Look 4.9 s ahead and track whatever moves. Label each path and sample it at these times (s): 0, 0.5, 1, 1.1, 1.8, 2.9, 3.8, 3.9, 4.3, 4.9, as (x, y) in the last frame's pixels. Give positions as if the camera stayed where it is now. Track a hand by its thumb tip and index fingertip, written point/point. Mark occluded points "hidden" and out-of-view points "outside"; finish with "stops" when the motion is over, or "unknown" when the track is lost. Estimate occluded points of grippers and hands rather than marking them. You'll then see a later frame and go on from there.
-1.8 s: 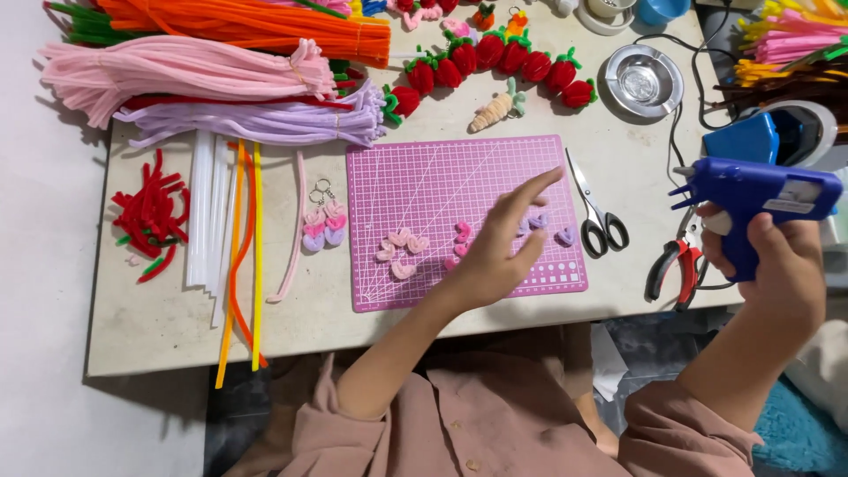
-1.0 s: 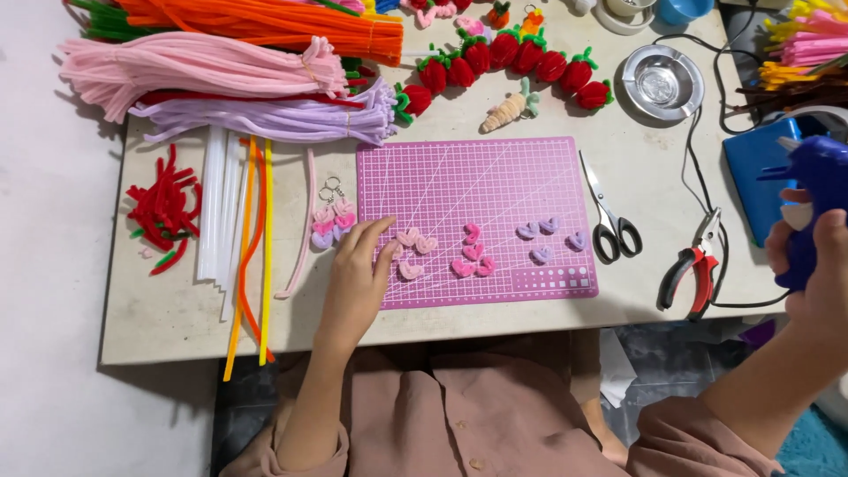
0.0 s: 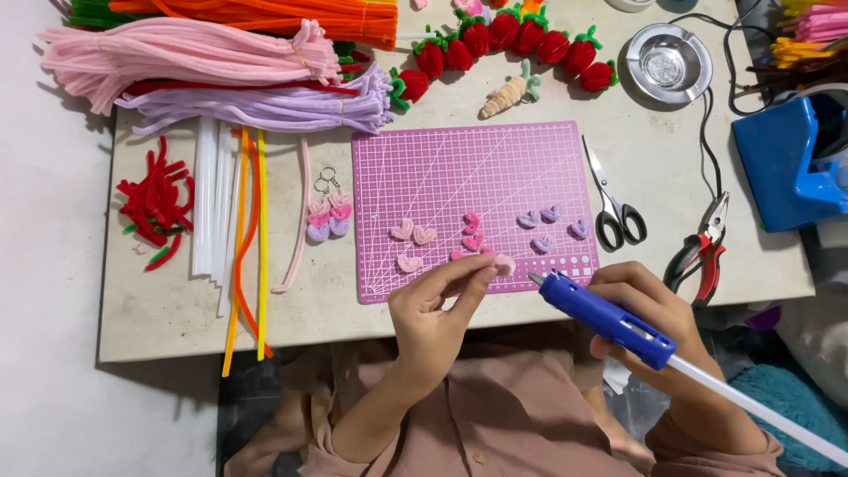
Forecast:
blue hot glue gun: (607, 319) (597, 318) (597, 315) (596, 315) (598, 311) (598, 313) (687, 99) (680, 100) (661, 116) (661, 116)
light pink pipe-cleaner heart: (504, 266) (514, 273) (512, 272) (511, 271) (509, 268) (505, 267) (470, 274) (455, 274) (373, 260) (386, 281)
light pink pipe-cleaner heart: (424, 236) (424, 236) (424, 236) (424, 236) (424, 236) (424, 236) (424, 236) (424, 236) (424, 236) (419, 253)
left hand: (493, 276)/(493, 257) (507, 285)/(503, 268) (507, 287)/(499, 266) (506, 287)/(498, 266) (502, 284)/(496, 266) (500, 281)/(494, 265) (463, 288)/(453, 267) (448, 286)/(437, 266) (365, 261)/(363, 251) (382, 278)/(380, 268)
right hand: (593, 348)/(586, 293) (577, 344)/(582, 304) (573, 339)/(577, 310) (574, 338)/(578, 310) (577, 329)/(583, 304) (573, 337)/(583, 308) (684, 122)/(708, 85) (693, 127)/(703, 85) (486, 214)/(477, 209) (428, 254)/(421, 248)

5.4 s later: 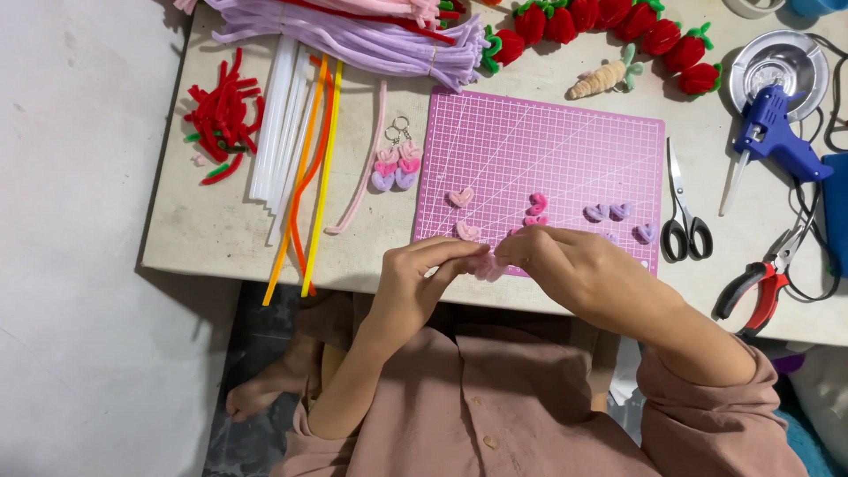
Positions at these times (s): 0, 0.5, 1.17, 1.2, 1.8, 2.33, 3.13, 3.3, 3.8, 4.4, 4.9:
light pink pipe-cleaner heart: (482, 265) (486, 263) (489, 255) (489, 255) (493, 252) (498, 251) (450, 220) (444, 213) (459, 210) (483, 232) (522, 266)
light pink pipe-cleaner heart: (493, 265) (492, 261) (495, 252) (495, 252) (498, 254) (503, 252) (454, 221) (448, 214) (462, 211) (487, 234) (530, 268)
left hand: (473, 255)/(483, 246) (480, 256)/(487, 242) (491, 274)/(488, 234) (491, 273)/(489, 235) (500, 262)/(493, 232) (505, 264)/(491, 230) (455, 230)/(444, 203) (446, 232)/(435, 204) (456, 223)/(456, 201) (481, 243)/(483, 220) (522, 278)/(512, 247)
right hand: (513, 252)/(510, 261) (508, 260)/(518, 264) (504, 257)/(541, 251) (502, 257)/(541, 251) (510, 259)/(555, 236) (509, 251)/(555, 222) (533, 239)/(549, 212) (619, 219)/(634, 198) (802, 144)/outside (576, 243)/(579, 221) (537, 272)/(536, 272)

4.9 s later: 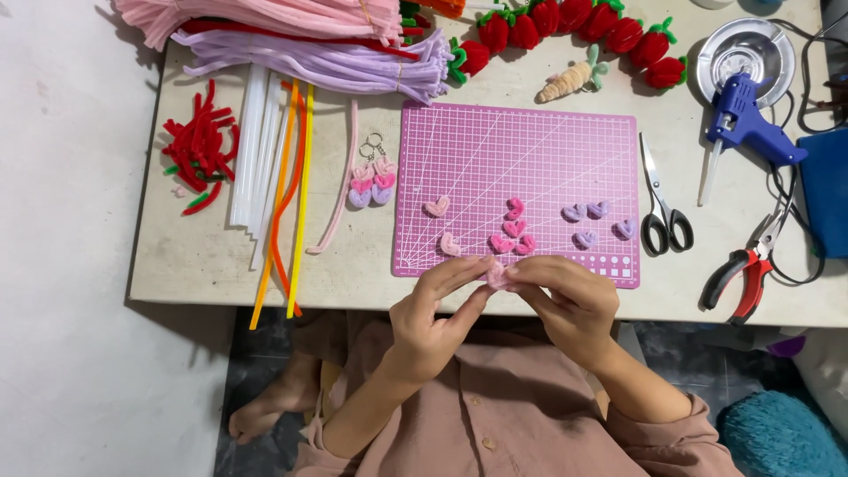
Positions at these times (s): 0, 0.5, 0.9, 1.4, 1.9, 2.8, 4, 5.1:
blue hot glue gun: (742, 115) (742, 115) (742, 115) (742, 115) (742, 115) (752, 114) (683, 290) (678, 289)
light pink pipe-cleaner heart: (494, 274) (504, 279) (509, 291) (517, 300) (488, 276) (431, 223) stops
light pink pipe-cleaner heart: (501, 276) (510, 281) (522, 290) (528, 298) (504, 276) (432, 225) stops
light pink pipe-cleaner heart: (436, 207) (436, 207) (436, 207) (436, 207) (436, 207) (444, 203) (565, 249) (566, 254)
left hand: (495, 286)/(480, 256) (501, 296)/(478, 250) (510, 299)/(490, 264) (523, 309)/(509, 261) (499, 280)/(478, 239) (422, 209)/(438, 185) (557, 251)/(549, 233) (557, 256)/(551, 238)
right hand: (511, 278)/(510, 278) (520, 284)/(521, 280) (520, 300)/(529, 278) (523, 305)/(532, 296) (590, 267)/(605, 247) (738, 155)/(777, 99) (702, 330)/(632, 292) (692, 326)/(636, 296)

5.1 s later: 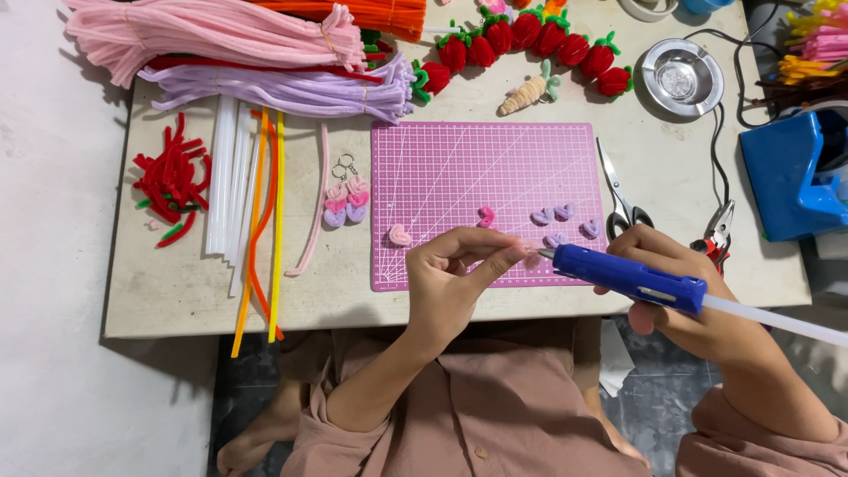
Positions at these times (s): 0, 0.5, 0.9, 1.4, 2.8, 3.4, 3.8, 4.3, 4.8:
blue hot glue gun: (629, 278) (622, 286) (617, 285) (618, 228) (694, 119) stops
light pink pipe-cleaner heart: (530, 256) (525, 251) (522, 251) (518, 257) (423, 243) (472, 262) (476, 265) (479, 268) (478, 274)
light pink pipe-cleaner heart: hidden hidden hidden hidden (468, 246) (488, 253) (490, 270) (490, 272) (485, 278)
left hand: (520, 258)/(512, 241) (519, 252)/(511, 238) (516, 252)/(508, 239) (503, 256)/(496, 246) (420, 237)/(411, 229) (466, 256)/(456, 246) (466, 257)/(460, 249) (468, 262)/(467, 249) (473, 267)/(474, 255)
right hand: (645, 312)/(598, 290) (606, 311)/(601, 298) (612, 301)/(596, 294) (600, 266)/(617, 218) (472, 246)/(461, 224) (500, 258)/(501, 248) (495, 268)/(487, 275) (494, 278)/(492, 278) (487, 281)/(477, 275)

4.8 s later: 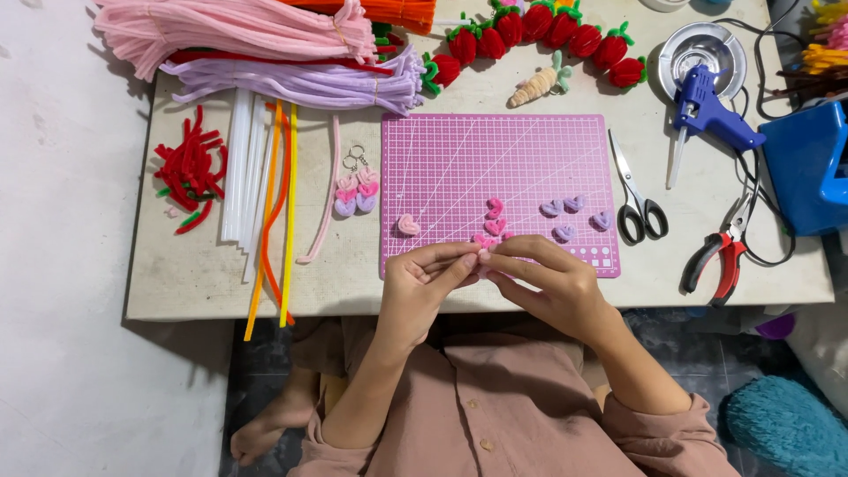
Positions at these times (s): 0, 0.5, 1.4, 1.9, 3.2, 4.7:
light pink pipe-cleaner heart: (481, 261) (487, 263) (499, 269) (497, 268) (428, 249) hidden
light pink pipe-cleaner heart: (485, 261) (491, 265) (506, 269) (501, 268) (431, 252) hidden
left hand: (477, 255)/(478, 243) (490, 279)/(477, 236) (492, 273)/(491, 260) (498, 280)/(491, 260) (430, 258)/(425, 235) (474, 239)/(475, 215)
right hand: (490, 269)/(480, 262) (494, 275)/(487, 240) (509, 268)/(499, 255) (496, 274)/(501, 261) (499, 242)/(499, 226) (716, 136)/(727, 88)

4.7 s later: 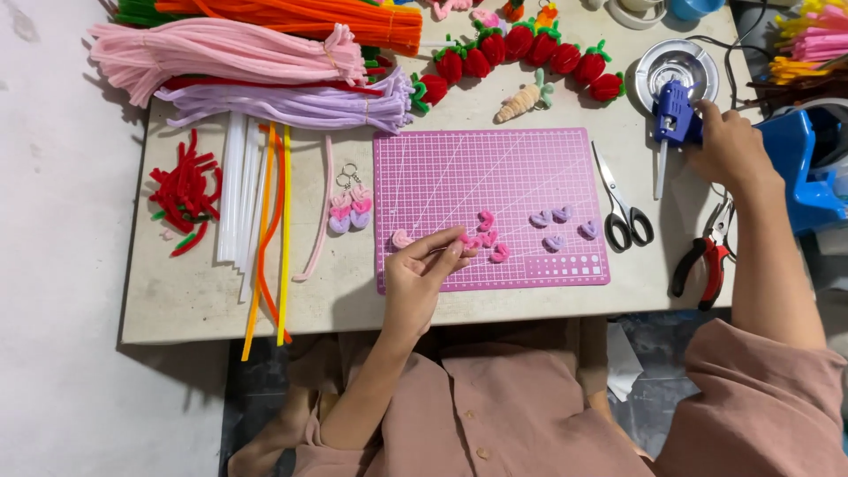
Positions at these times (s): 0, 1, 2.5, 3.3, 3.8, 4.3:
blue hot glue gun: (677, 114) (591, 282) (578, 280) (582, 240) (676, 112) (672, 118)
hot pink pipe-cleaner heart: (469, 242) (501, 260) (499, 264) (506, 274) (467, 265) (444, 261)
left hand: (461, 251)/(462, 228) (495, 274)/(493, 256) (492, 274)/(490, 261) (497, 288)/(496, 273) (465, 280)/(460, 258) (441, 272)/(436, 252)
right hand: (690, 144)/(698, 99) (585, 315)/(568, 293) (571, 313)/(571, 294) (575, 272)/(587, 233) (686, 138)/(701, 100) (569, 196)/(559, 184)

